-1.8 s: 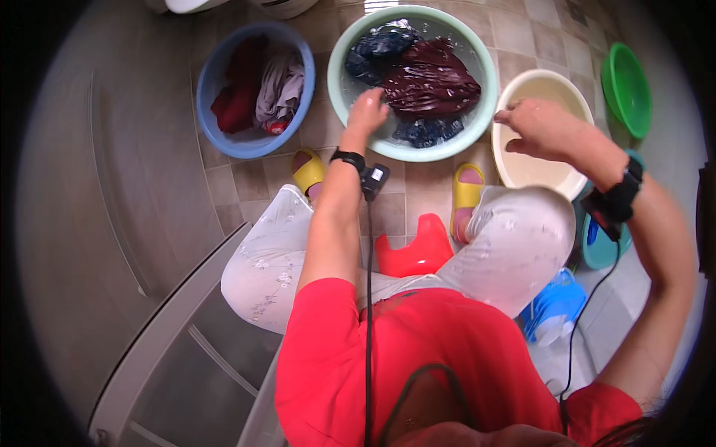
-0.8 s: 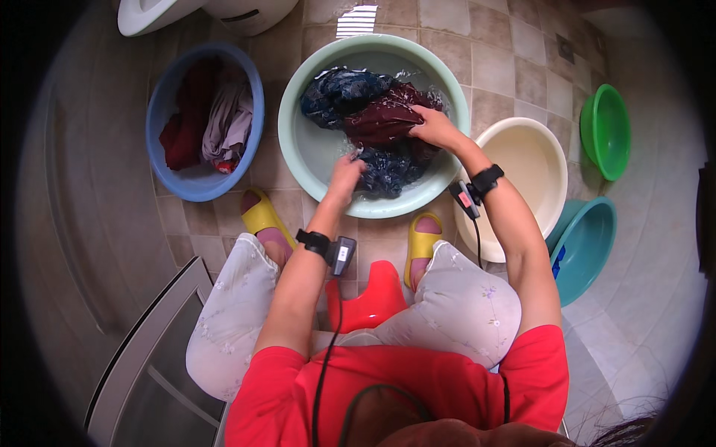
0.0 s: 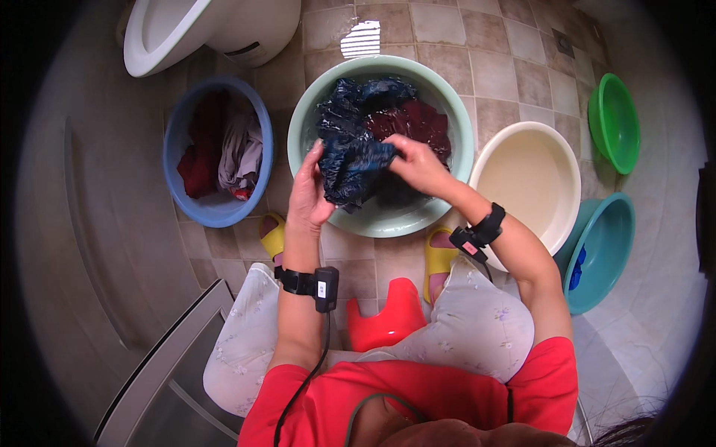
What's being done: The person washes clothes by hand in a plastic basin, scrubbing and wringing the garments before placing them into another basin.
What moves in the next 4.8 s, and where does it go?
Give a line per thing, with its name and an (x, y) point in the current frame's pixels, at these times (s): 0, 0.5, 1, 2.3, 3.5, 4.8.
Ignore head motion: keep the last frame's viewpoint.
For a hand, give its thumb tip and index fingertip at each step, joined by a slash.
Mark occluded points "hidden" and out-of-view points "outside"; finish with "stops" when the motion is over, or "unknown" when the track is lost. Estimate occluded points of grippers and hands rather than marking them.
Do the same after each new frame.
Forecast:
dark blue patterned garment: (356, 145) (378, 134) (371, 132) (374, 139) (396, 168) (373, 130)
left hand: (315, 144)/(341, 138) (374, 157)/(345, 130) (360, 190)/(347, 154) (390, 161)/(379, 137) (383, 166)/(382, 148) (341, 108)/(361, 105)
right hand: (380, 160)/(376, 153) (400, 147)/(383, 142) (387, 193)/(369, 153) (399, 174)/(383, 109) (418, 192)/(408, 161) (394, 142)/(373, 111)

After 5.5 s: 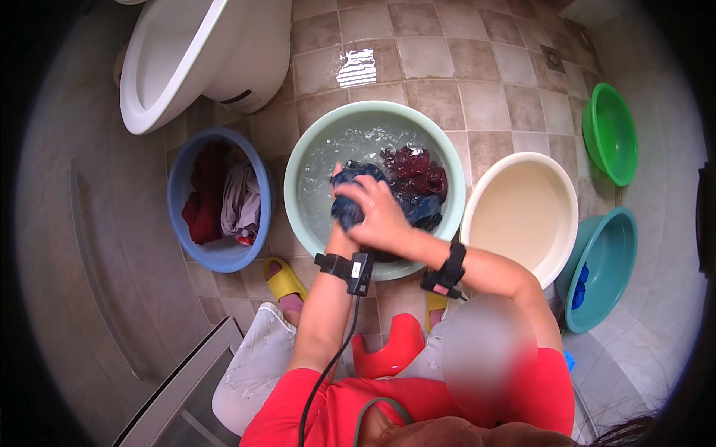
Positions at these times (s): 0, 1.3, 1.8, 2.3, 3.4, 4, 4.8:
dark blue patterned garment: (360, 190) (359, 187) (378, 192) (373, 190) (380, 181) stops
left hand: (340, 176)/(359, 170) (335, 158)/(353, 157) (345, 163)/(359, 159) (346, 192)/(328, 162) (354, 184)/(332, 170) (358, 153)/(350, 153) (353, 159)/(344, 152)
right hand: (353, 218)/(342, 191) (365, 217)/(348, 192) (381, 164)/(387, 147) (390, 177)/(388, 148) (398, 174)/(392, 140) (388, 178)/(379, 156) (391, 151)/(395, 127)

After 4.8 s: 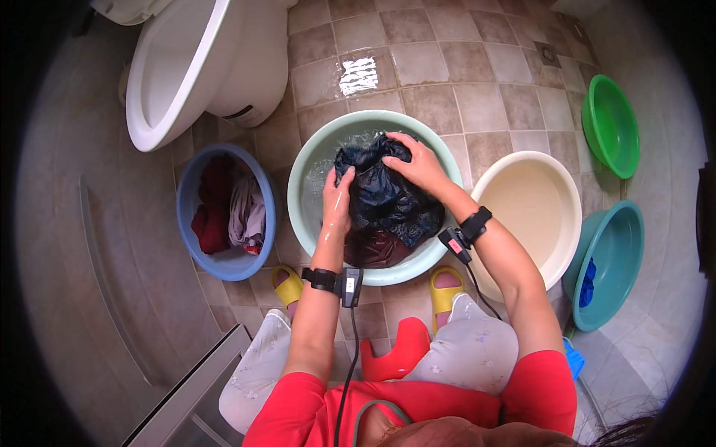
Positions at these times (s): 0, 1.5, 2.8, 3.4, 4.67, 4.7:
dark blue patterned garment: (383, 190) (373, 164) (372, 181) (375, 190) (368, 177) (369, 175)
left hand: (351, 168)/(344, 162) (373, 202)/(369, 194) (362, 196)/(369, 181) (373, 212)/(369, 196) (371, 204)/(367, 182) (358, 201)/(360, 182)
right hand: (387, 159)/(390, 136) (422, 184)/(419, 164) (402, 202)/(407, 194) (395, 212)/(384, 195) (392, 192)/(386, 177) (396, 186)/(391, 172)

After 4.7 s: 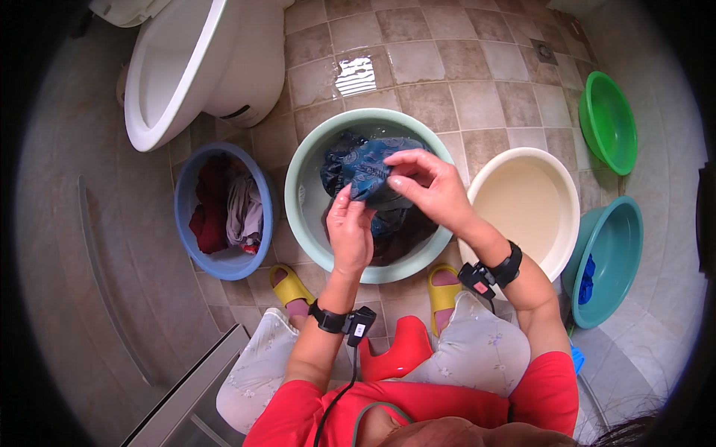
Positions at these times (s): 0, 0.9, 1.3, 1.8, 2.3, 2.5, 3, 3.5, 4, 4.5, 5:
dark blue patterned garment: (367, 171) (376, 182) (369, 183) (370, 169) (377, 183) (383, 177) (378, 179) (385, 183) (376, 175) (376, 169) (370, 172)
left hand: (356, 197)/(358, 178) (376, 219)/(384, 202) (311, 185)/(282, 179) (362, 186)/(365, 183) (343, 177)/(340, 172) (372, 181)/(364, 165) (379, 203)/(373, 196) (348, 191)/(345, 185) (338, 176)/(317, 157) (363, 211)/(361, 205) (308, 198)/(307, 189)
right hand: (393, 181)/(389, 167) (393, 204)/(392, 196) (403, 177)/(406, 172) (386, 189)/(396, 166) (420, 183)/(414, 175) (417, 190)/(411, 184) (413, 185)/(406, 176) (440, 161)/(429, 147) (413, 168)/(405, 146) (397, 199)/(394, 178) (418, 162)/(419, 157)

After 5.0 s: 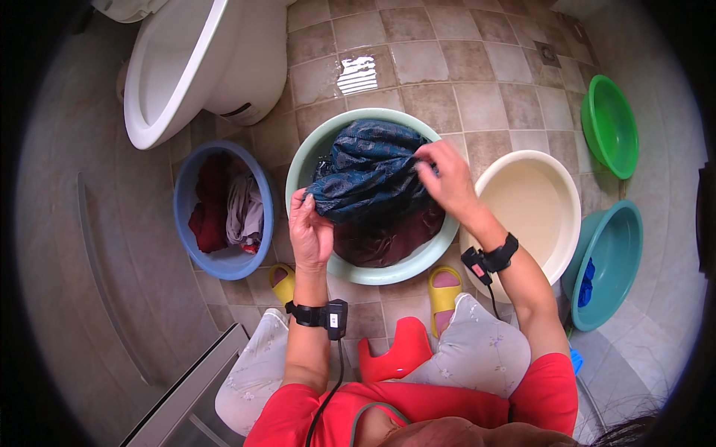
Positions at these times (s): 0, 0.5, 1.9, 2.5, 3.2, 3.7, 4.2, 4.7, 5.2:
left hand: (309, 199)/(307, 190) (344, 203)/(348, 194) (396, 205)/(378, 185) (325, 188)/(332, 175) (323, 198)/(315, 196) (366, 196)/(361, 182) (339, 207)/(328, 196) (343, 204)/(340, 191) (349, 182)/(351, 181)
right hand: (420, 164)/(421, 159) (385, 219)/(378, 211) (401, 165)/(400, 162) (406, 185)/(404, 176) (410, 178)/(416, 174) (391, 187)/(399, 178) (405, 174)/(405, 155) (424, 150)/(421, 149) (410, 171)/(410, 164)

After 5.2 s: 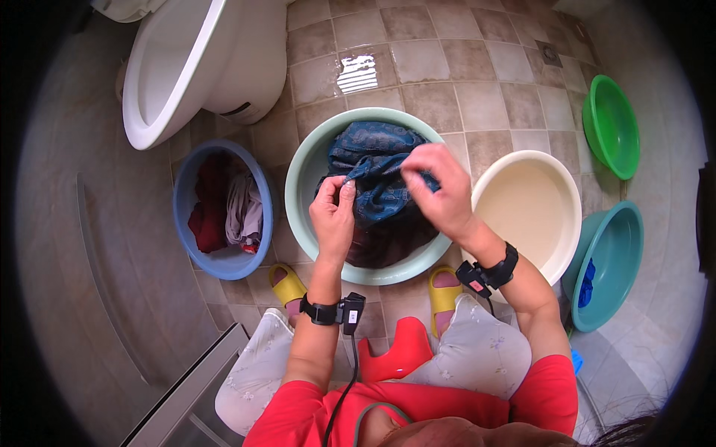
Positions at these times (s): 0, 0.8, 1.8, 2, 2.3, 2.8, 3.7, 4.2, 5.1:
left hand: (349, 183)/(351, 181) (357, 209)/(347, 167) (360, 191)/(362, 187) (297, 179)/(299, 176) (351, 190)/(344, 185) (350, 197)/(328, 181) (371, 203)/(369, 193) (364, 206)/(364, 204) (392, 216)/(394, 204)
right hand: (411, 172)/(411, 165) (401, 192)/(397, 185) (393, 199)/(385, 164) (423, 190)/(412, 176) (383, 198)/(384, 185) (406, 193)/(401, 190) (392, 224)/(390, 213) (407, 207)/(405, 196) (411, 203)/(403, 194)

